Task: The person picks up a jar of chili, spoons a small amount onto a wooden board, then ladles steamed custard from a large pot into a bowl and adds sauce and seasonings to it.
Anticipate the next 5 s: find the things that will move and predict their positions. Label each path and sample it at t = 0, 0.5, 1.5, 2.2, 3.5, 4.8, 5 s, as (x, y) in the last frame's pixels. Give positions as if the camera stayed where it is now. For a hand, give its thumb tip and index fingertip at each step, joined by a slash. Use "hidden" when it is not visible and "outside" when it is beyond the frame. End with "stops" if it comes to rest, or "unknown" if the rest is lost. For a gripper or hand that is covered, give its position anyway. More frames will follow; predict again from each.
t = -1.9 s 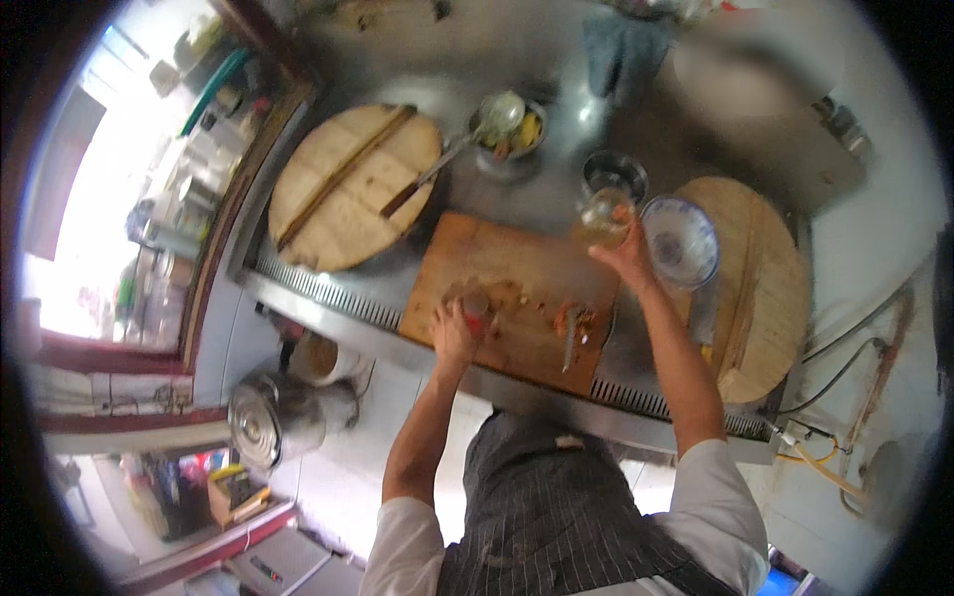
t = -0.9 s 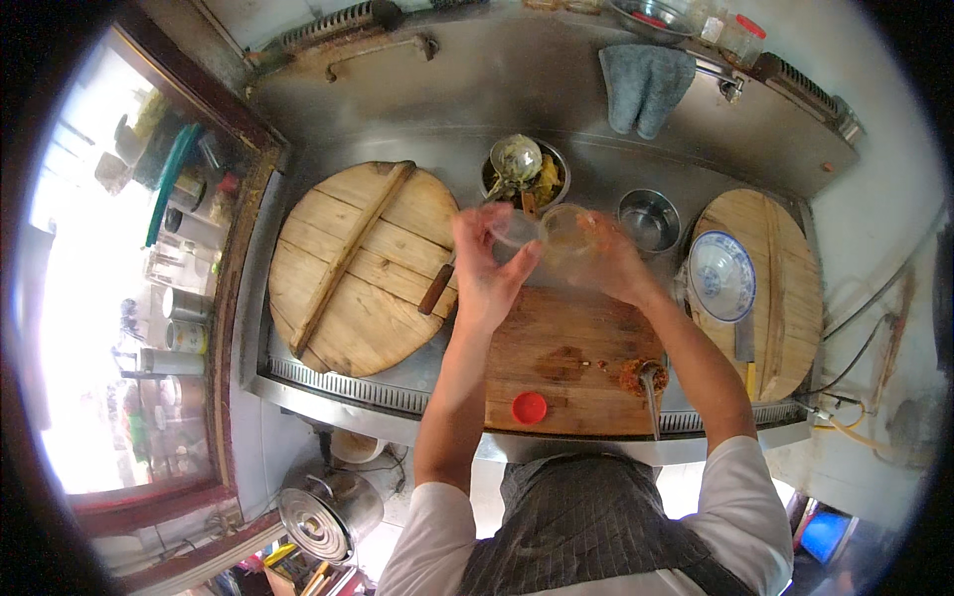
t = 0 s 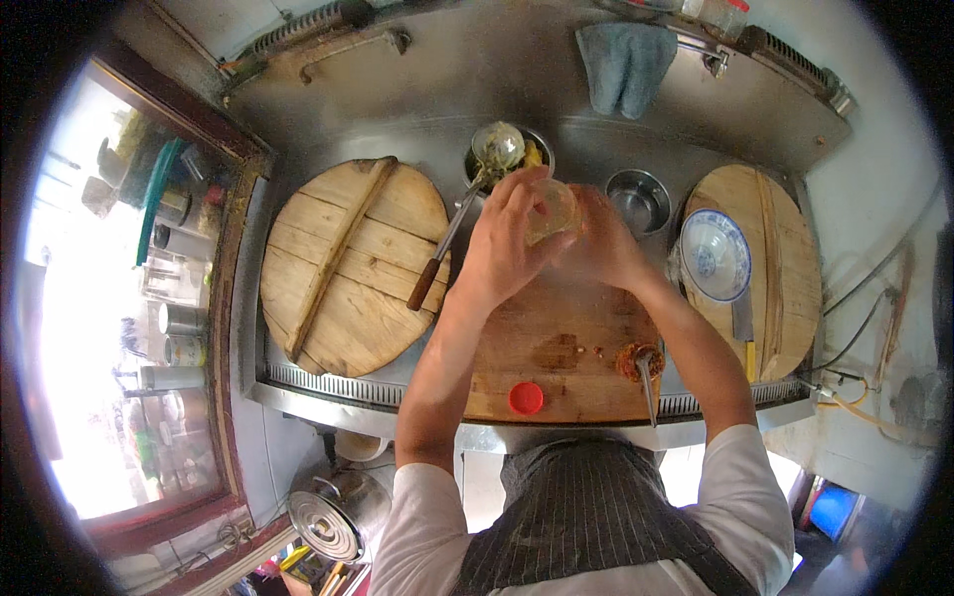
clear jar: (552, 218) (561, 224) outside outside hidden hidden hidden
translucent jar lid: (547, 206) (557, 214) outside outside hidden hidden hidden
left hand: (565, 232)/(548, 200) (572, 244)/(556, 195) (439, 361)/(431, 350) (541, 410)/(536, 405) outside outside outside
right hand: (554, 254)/(559, 196) (553, 255)/(564, 199) outside (789, 201)/(780, 190) (547, 586)/(543, 578) (442, 560)/(441, 555) (442, 564)/(442, 559)

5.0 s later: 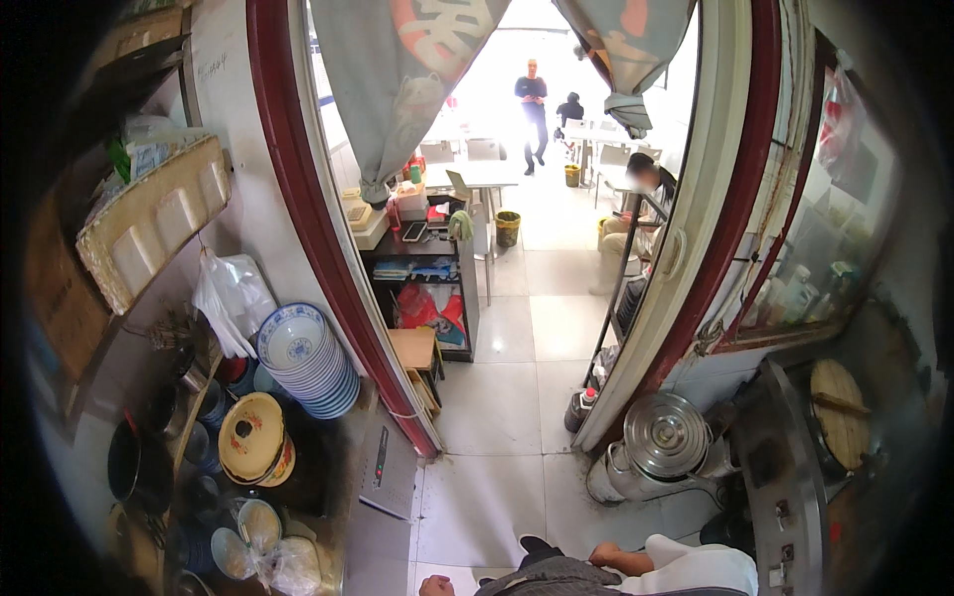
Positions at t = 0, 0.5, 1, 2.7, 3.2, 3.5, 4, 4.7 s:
blue-and-white patterned bowl: (294, 337) (294, 337) (294, 337) (285, 335) (284, 333) (278, 339) (260, 344) (665, 577)
left hand: (446, 583)/(447, 579) (472, 576)/(467, 578) (487, 573)/(479, 572) outside outside outside outside (587, 582)/(587, 547)
right hand: (593, 563)/(596, 560) (576, 518)/(577, 511) (579, 513)/(584, 508) (297, 362)/(299, 361) (301, 346)/(302, 343) (301, 347)/(302, 342) (290, 365)/(294, 355) outside

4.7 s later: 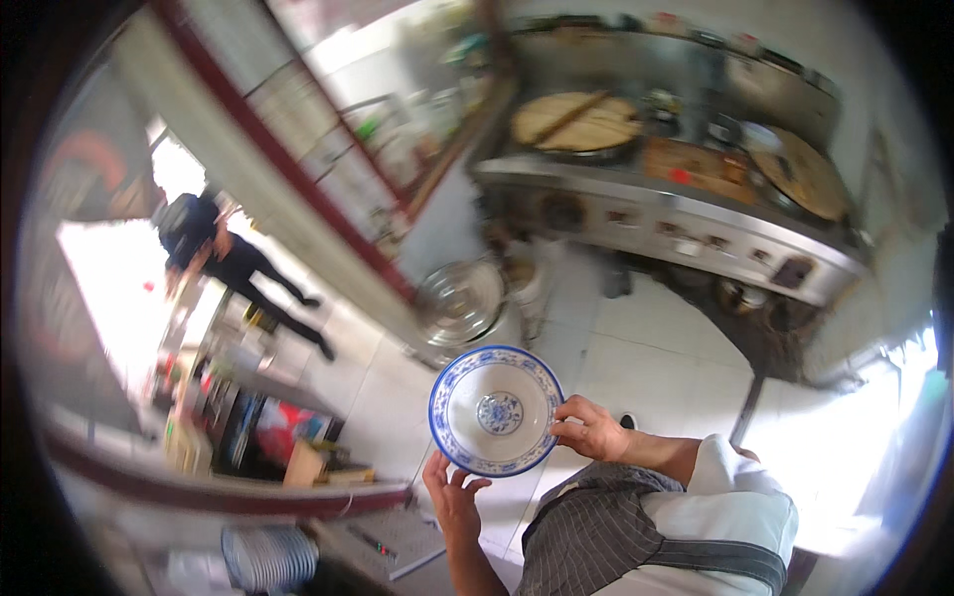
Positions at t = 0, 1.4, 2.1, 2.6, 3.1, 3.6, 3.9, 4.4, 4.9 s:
blue-and-white patterned bowl: (496, 411) (852, 390) (883, 452) (891, 488) hidden hidden hidden hidden hidden
left hand: (448, 477)/(437, 453) (843, 361)/(850, 357) (901, 417)/(894, 421) (917, 431)/(912, 436) unknown
right hand: (557, 440)/(554, 431) (850, 400)/(850, 420) (897, 458)/(896, 461) unknown

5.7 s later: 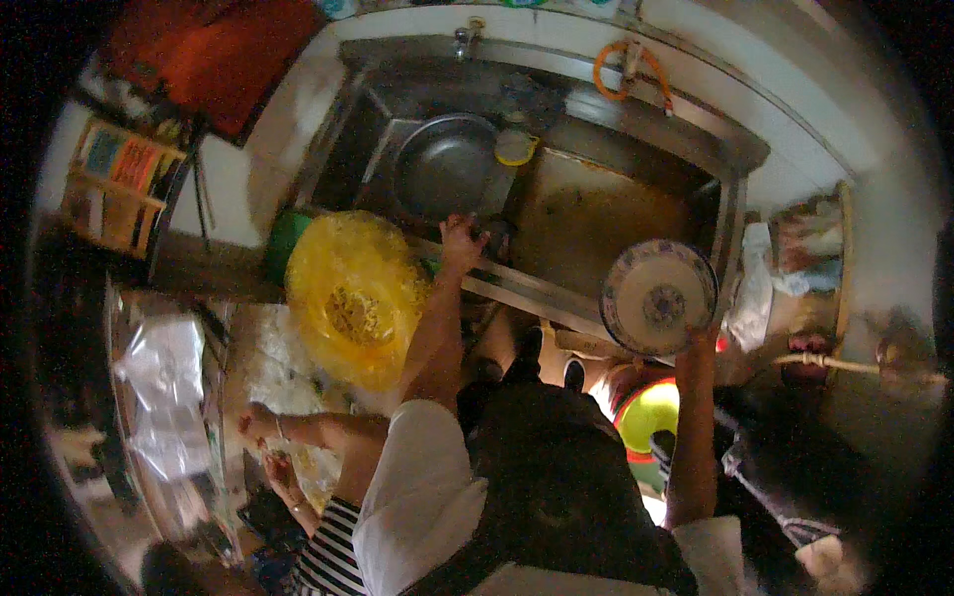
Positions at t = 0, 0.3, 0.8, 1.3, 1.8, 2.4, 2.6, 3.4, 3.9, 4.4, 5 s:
blue-and-white patterned bowl: (659, 298) (635, 252) (618, 254) (632, 229) (623, 222) (628, 179) (609, 179) (618, 171) (614, 162) (612, 176) (609, 170)
dark dishcloth: (493, 235) (511, 178) (627, 186) (585, 189) (597, 168) (590, 215) (564, 207) (576, 198) (561, 160) (558, 174) (572, 210)
left hand: (478, 234)/(472, 218) (509, 180)/(497, 165) (627, 204)/(638, 177) (589, 218)/(603, 165) (586, 196)/(605, 166) (596, 190)/(580, 191) (571, 181)/(548, 173) (577, 170)/(546, 162) (567, 136)/(538, 124) (567, 156)/(536, 144) (576, 186)/(542, 174)
right hand: (691, 329)/(706, 305) (672, 269)/(675, 237) (656, 210)/(648, 202) (627, 253)/(656, 186) (621, 238)/(642, 171) (664, 196)/(681, 166) (660, 196)/(660, 173) (649, 203)/(651, 201) (665, 174)/(665, 179) (662, 183)/(666, 180) (630, 213)/(642, 209)

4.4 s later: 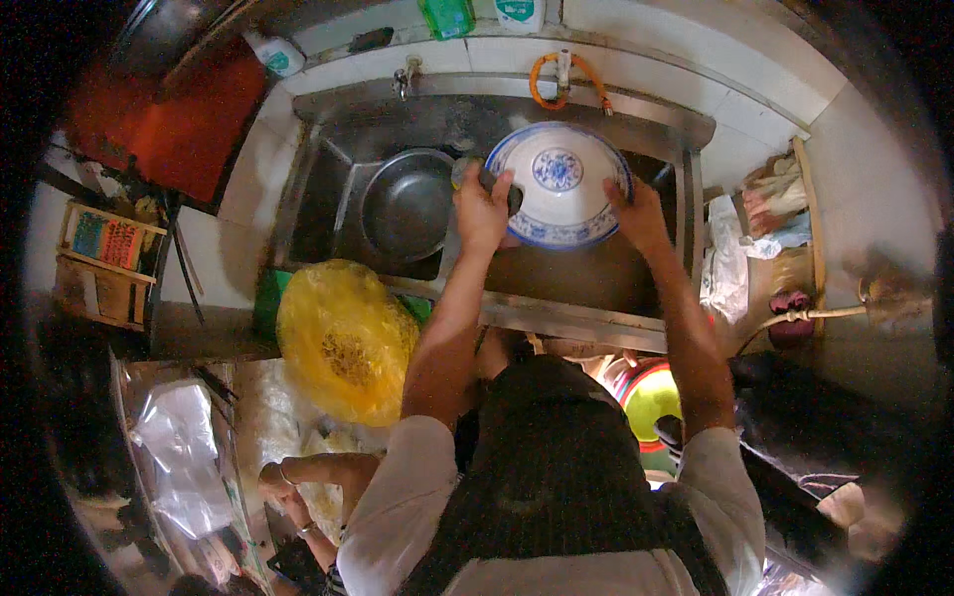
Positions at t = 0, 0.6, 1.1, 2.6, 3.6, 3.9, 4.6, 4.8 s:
blue-and-white patterned bowl: (558, 185) (553, 180) (561, 168) (600, 191) (664, 248) (757, 349) outside outside
dark dishcloth: (507, 194) (527, 225) (499, 191) (562, 253) (585, 295) (485, 301) hidden hidden
left hand: (511, 175)/(482, 168) (526, 202)/(493, 196) (524, 191)/(487, 178) (562, 182)/(581, 185) (578, 300)/(595, 280) (468, 314)/(483, 298) (619, 426)/(629, 422) (635, 536)/(640, 539)
right hand: (606, 182)/(611, 177) (581, 217)/(594, 209) (612, 190)/(618, 190) (622, 207)/(625, 202) (651, 286)/(641, 284) (708, 362)/(700, 361) outside outside

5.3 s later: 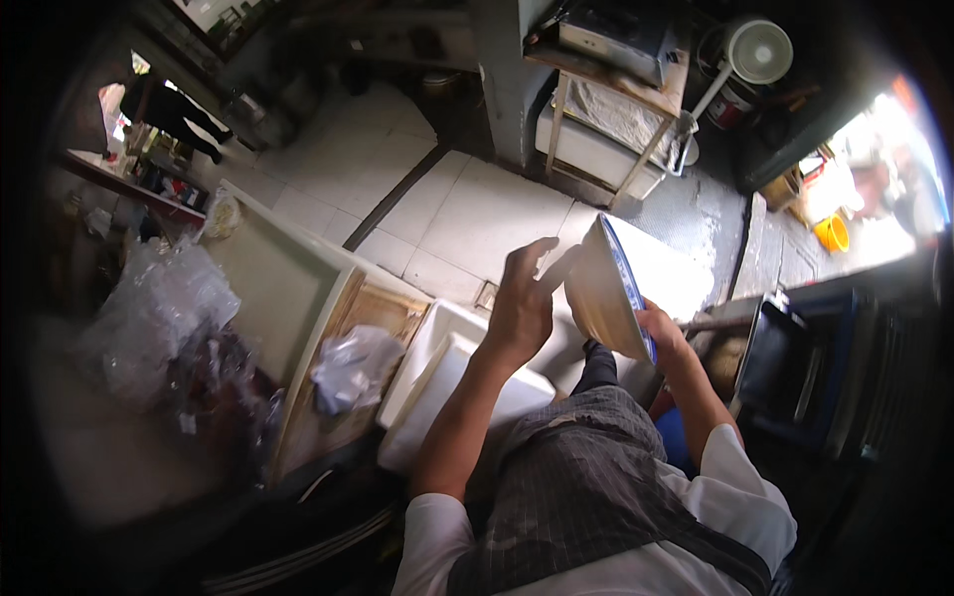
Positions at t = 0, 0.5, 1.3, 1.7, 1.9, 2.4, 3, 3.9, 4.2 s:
blue-and-white patterned bowl: (608, 288) (633, 128) (387, 45) (318, 19) (321, 6) outside stops
round wooden pot lid: hidden hidden outside outside outside outside outside (259, 9) (264, 11)
metal ladle with wooden handle: hidden hidden outside outside outside outside outside outside (319, 7)
left hand: (543, 285)/(573, 248) (489, 318)/(486, 313) (379, 109)/(380, 108) (326, 74)/(334, 75) (301, 91)/(306, 91) (280, 48)/(282, 44) (314, 6)/(314, 1) (261, 2)/outside (290, 2)/(293, 2)
right hand: (623, 311)/(611, 300) (654, 149)/(642, 143) (410, 57)/(414, 58) (334, 27)/(337, 28) (332, 14)/(333, 14) (370, 0)/(372, 3) outside (304, 5)/(305, 6) (311, 11)/(314, 12)

